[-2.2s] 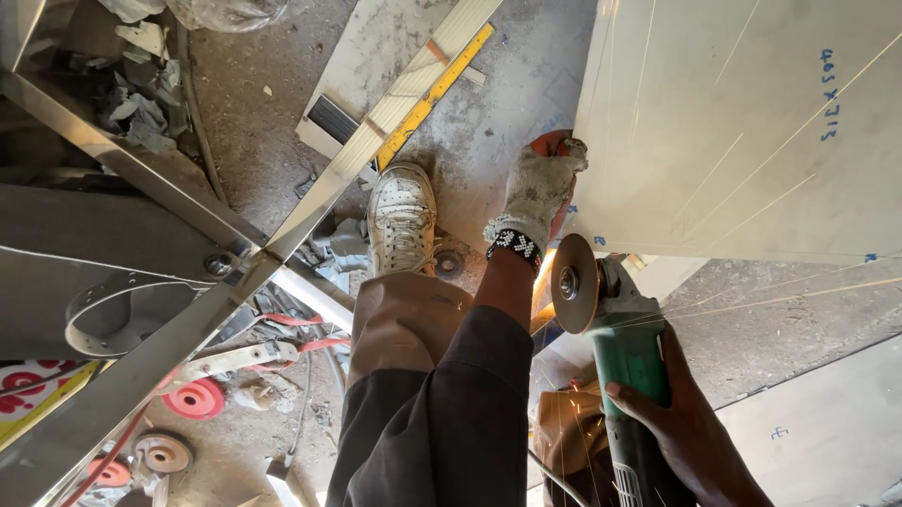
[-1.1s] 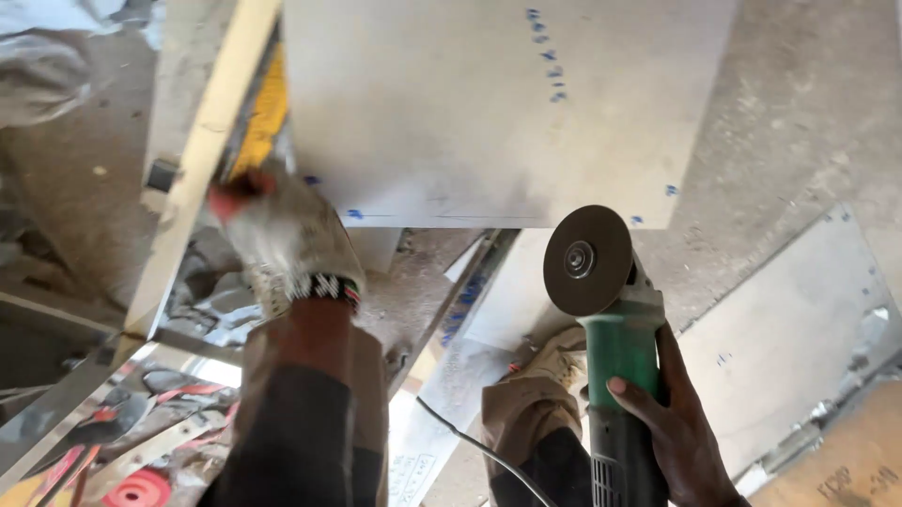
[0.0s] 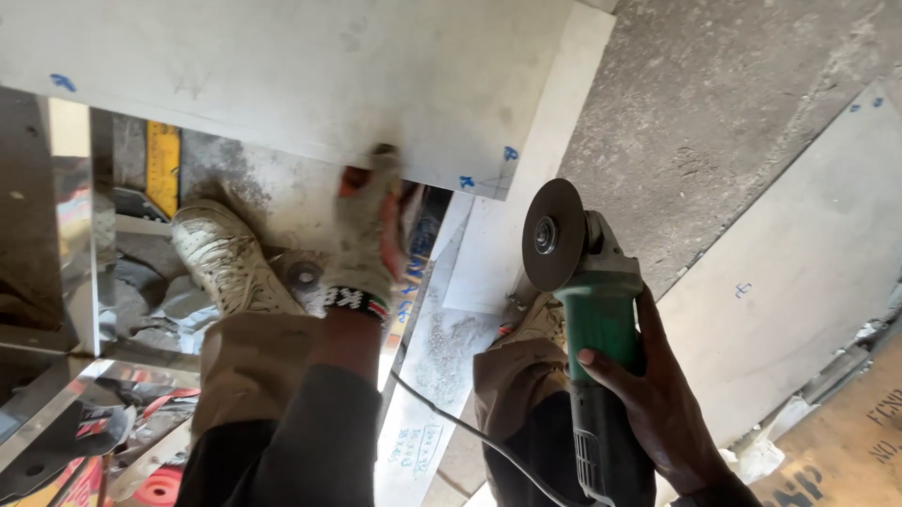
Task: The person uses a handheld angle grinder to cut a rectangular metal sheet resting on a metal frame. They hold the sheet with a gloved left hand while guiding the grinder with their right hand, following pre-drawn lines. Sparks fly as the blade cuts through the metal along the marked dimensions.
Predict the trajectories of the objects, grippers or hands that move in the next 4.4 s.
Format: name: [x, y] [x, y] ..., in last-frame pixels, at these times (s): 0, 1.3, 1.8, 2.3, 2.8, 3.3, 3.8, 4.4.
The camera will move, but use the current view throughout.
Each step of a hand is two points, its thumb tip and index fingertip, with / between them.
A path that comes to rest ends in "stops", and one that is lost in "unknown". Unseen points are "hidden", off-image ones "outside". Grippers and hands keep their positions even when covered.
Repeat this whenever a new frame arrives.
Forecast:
green angle grinder: [600, 332] [548, 322] [543, 317] [536, 320] [534, 322] [531, 320] [543, 349] [398, 359]
rectangular metal sheet with blue markings: [303, 70] [293, 73] [302, 61] [302, 56] [300, 58] [302, 58] [331, 59] [289, 83]
left hand: [397, 155]/[387, 156] [402, 183]/[387, 165] [384, 185]/[398, 170] [393, 186]/[391, 171] [434, 176]/[407, 162] [421, 180]/[386, 165] [329, 193]/[315, 168] [214, 164]/[191, 116]
right hand: [583, 351]/[612, 265] [531, 338]/[547, 285] [521, 336]/[539, 279] [519, 334]/[545, 274] [515, 337]/[542, 280] [512, 335]/[533, 283] [533, 385]/[572, 274] [381, 401]/[404, 271]

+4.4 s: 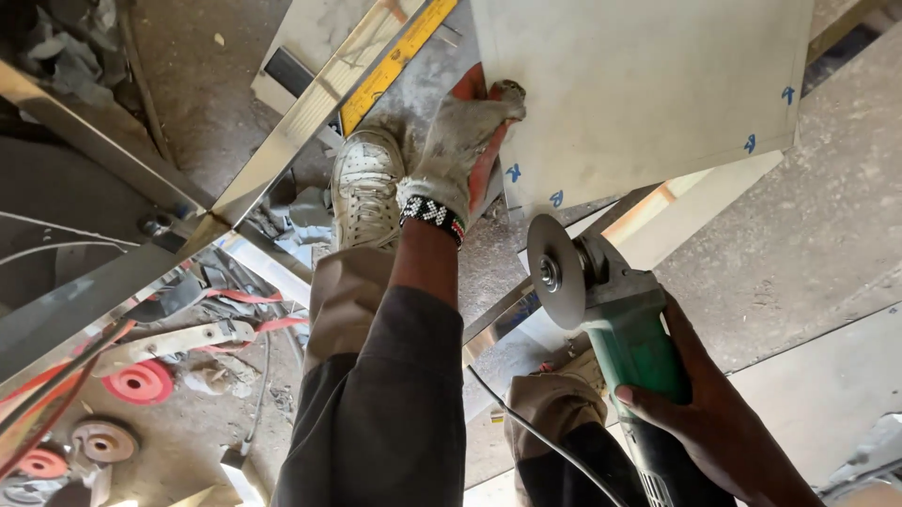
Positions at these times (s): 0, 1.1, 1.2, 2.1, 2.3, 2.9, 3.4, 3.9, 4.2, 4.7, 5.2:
green angle grinder: [634, 355] [603, 330] [604, 330] [599, 326] [598, 327] [595, 321] [590, 340] [692, 350] [722, 349] [688, 314] [654, 277]
rectangular metal sheet with blue markings: [641, 85] [634, 80] [634, 80] [638, 72] [638, 69] [635, 64] [636, 67] [492, 36] [476, 21] [451, 22] [443, 33]
left hand: [519, 112]/[508, 61] [515, 99]/[503, 53] [501, 89]/[499, 52] [515, 109]/[510, 57] [511, 106]/[505, 55] [510, 99]/[505, 57] [512, 109]/[503, 60] outside [453, 63]/[409, 111] [502, 97]/[501, 100] [491, 107]/[488, 105]
right hand: [624, 386]/[651, 282] [591, 365]/[621, 262] [591, 365]/[625, 262] [578, 357]/[599, 262] [581, 357]/[610, 261] [580, 350]/[612, 256] [574, 369]/[611, 274] [681, 380]/[720, 287] [717, 376]/[753, 291] [676, 345]/[716, 255] [638, 302]/[680, 224]

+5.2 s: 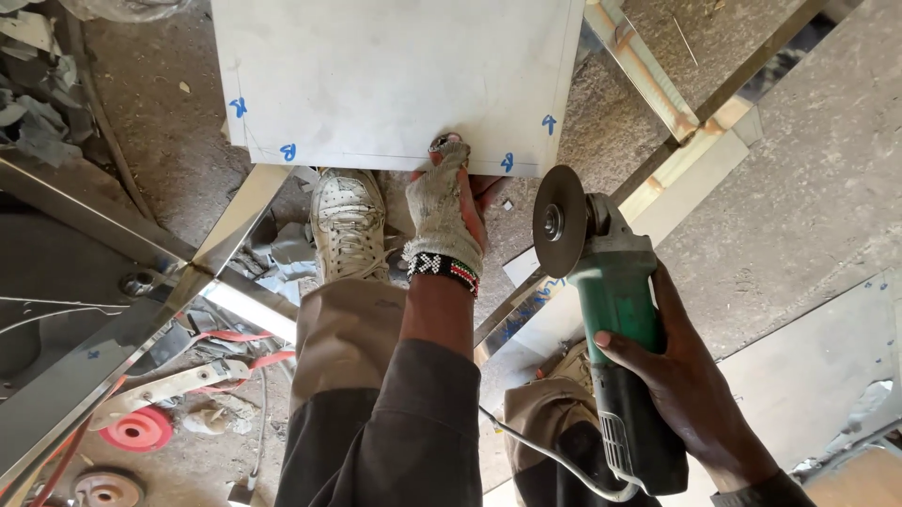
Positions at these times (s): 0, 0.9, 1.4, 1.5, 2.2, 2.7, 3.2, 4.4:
green angle grinder: [617, 304] [607, 296] [602, 292] [600, 290] [593, 294] [592, 296] [609, 307] [650, 356]
rectangular metal sheet with blue markings: [397, 79] [394, 82] [401, 69] [401, 67] [409, 67] [403, 66] [401, 56] [509, 34]
left hand: [451, 145]/[449, 141] [454, 143]/[439, 152] [460, 153]/[442, 155] [455, 152]/[436, 155] [448, 175]/[431, 170] [458, 145]/[435, 158] [459, 152]/[444, 158] [380, 141]/[369, 117]
right hand: [602, 333]/[638, 248] [593, 324]/[634, 246] [587, 319]/[596, 274] [584, 315]/[597, 269] [579, 318]/[601, 251] [575, 318]/[591, 257] [589, 328]/[623, 249] [640, 394]/[652, 275]

